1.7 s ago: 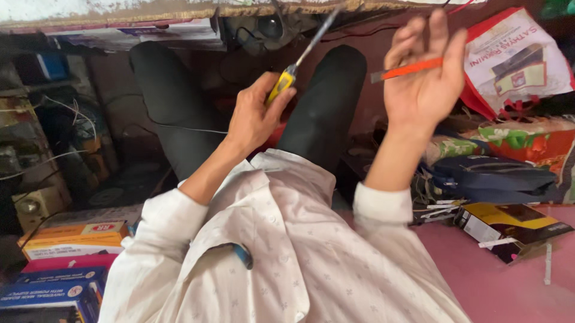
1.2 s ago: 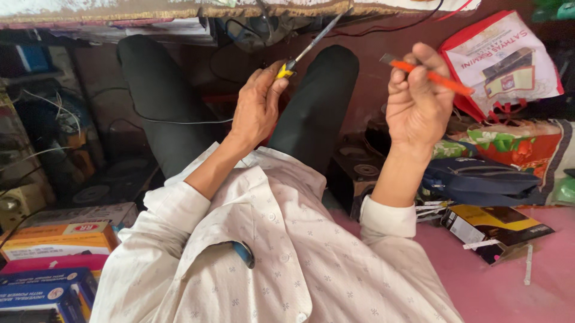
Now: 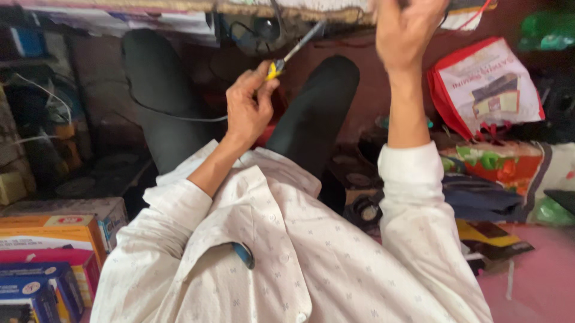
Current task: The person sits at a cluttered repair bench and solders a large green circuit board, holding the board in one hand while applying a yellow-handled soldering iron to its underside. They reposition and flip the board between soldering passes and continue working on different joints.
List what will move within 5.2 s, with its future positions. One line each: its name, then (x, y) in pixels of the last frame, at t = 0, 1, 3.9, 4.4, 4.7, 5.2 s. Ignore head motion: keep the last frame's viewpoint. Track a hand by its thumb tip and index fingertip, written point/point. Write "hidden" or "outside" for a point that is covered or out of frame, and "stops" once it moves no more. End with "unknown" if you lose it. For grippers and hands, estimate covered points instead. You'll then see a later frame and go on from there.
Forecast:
yellow-handled soldering iron: (274, 69) (274, 59) (275, 54) (278, 52) (280, 48) (178, 95)
orange utility knife: (379, 5) outside outside (297, 42) (275, 64) (244, 94)
left hand: (272, 81)/(270, 62) (270, 69)/(272, 48) (272, 63)/(273, 44) (273, 62)/(275, 41) (275, 59)/(278, 39) (192, 106)/(177, 101)

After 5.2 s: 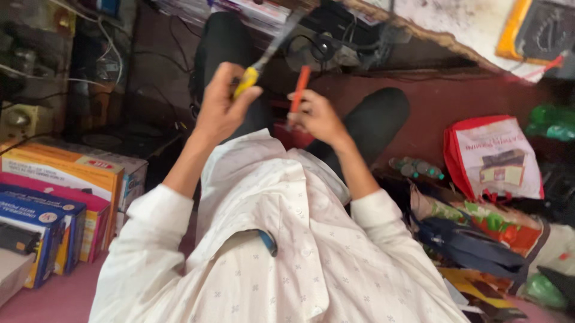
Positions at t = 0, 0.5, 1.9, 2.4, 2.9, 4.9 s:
yellow-handled soldering iron: (252, 74) (177, 47) outside outside outside (444, 87)
left hand: (260, 88)/(248, 79) (175, 62)/(198, 61) outside outside outside unknown
right hand: (292, 105)/(290, 90) outside (373, 16)/outside outside outside (461, 92)/(439, 92)

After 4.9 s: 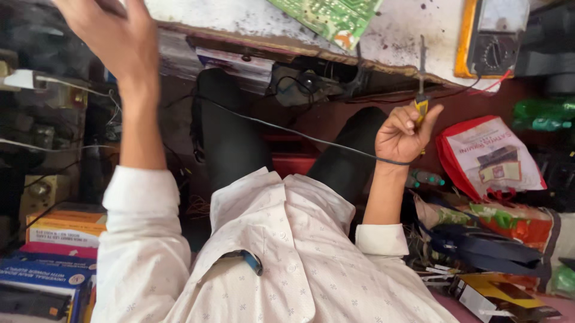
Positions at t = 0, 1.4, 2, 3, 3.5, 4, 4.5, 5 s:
yellow-handled soldering iron: (421, 105) (539, 15) outside (573, 83) (217, 76) (211, 59) (383, 143) (393, 142)
large green circuit board: (331, 16) (365, 10) (514, 77) (460, 75) (257, 59) (280, 66) (286, 72) (294, 75)
right hand: (437, 107)/(417, 110) (531, 54)/(538, 27) outside (554, 51)/outside (220, 103)/(204, 85) (222, 92)/(208, 77) (386, 160)/(377, 139) (396, 152)/(404, 142)

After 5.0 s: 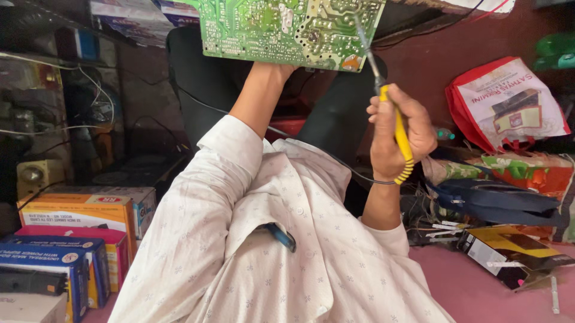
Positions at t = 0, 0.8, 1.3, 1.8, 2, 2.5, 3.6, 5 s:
yellow-handled soldering iron: (383, 92) (373, 85) (368, 88) (364, 88) stops
left hand: (282, 4)/(301, 3) (288, 6)/(308, 2) (293, 8)/(311, 6) (295, 11)/(310, 7) (292, 10)/(311, 8) (292, 9)/(310, 6) (291, 14)/(311, 12) (289, 12)/(309, 12)
right hand: (386, 103)/(395, 90) (373, 94)/(382, 82) (362, 99)/(368, 85) (355, 100)/(359, 86) (349, 100)/(352, 88) (350, 101)/(355, 90) stops

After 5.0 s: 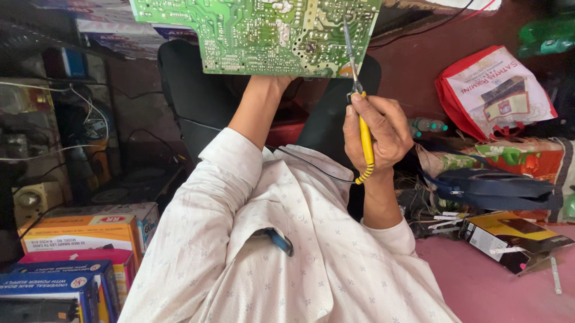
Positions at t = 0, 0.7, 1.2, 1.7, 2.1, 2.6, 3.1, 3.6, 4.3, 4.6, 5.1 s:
yellow-handled soldering iron: (360, 94) (361, 95) (360, 96) (354, 96) (354, 97) (354, 97) (363, 95) (378, 90) (376, 86) (374, 87) (371, 86)
right hand: (351, 106)/(357, 96) (350, 107)/(356, 96) (351, 109)/(355, 98) (345, 109)/(349, 98) (345, 109)/(351, 97) (346, 109)/(354, 97) (362, 107)/(370, 96) (391, 99)/(390, 87) (391, 94)/(387, 83) (391, 91)/(386, 82) (388, 87)/(380, 80)

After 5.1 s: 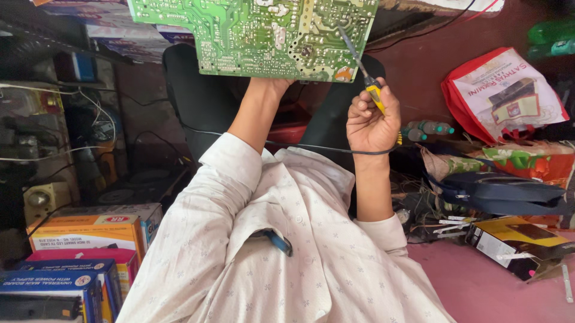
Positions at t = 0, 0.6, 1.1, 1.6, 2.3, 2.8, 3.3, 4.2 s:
yellow-handled soldering iron: (373, 89) (413, 75) (421, 64) (388, 95) (373, 96) (374, 96) (380, 92) (373, 96)
large green circuit board: (265, 35) (261, 29) (248, 26) (266, 36) stops
left hand: (273, 24)/(293, 21) (266, 17)/(290, 9) (266, 15)/(283, 6) (274, 20)/(290, 13) (278, 22)/(293, 17) (281, 22)/(296, 17) (280, 24)/(298, 19) (275, 20)/(292, 14)
right hand: (390, 90)/(382, 83) (431, 74)/(418, 68) (441, 68)/(428, 58) (401, 106)/(401, 93) (377, 107)/(383, 96) (379, 108)/(385, 95) (397, 100)/(391, 89) (386, 104)/(385, 94)

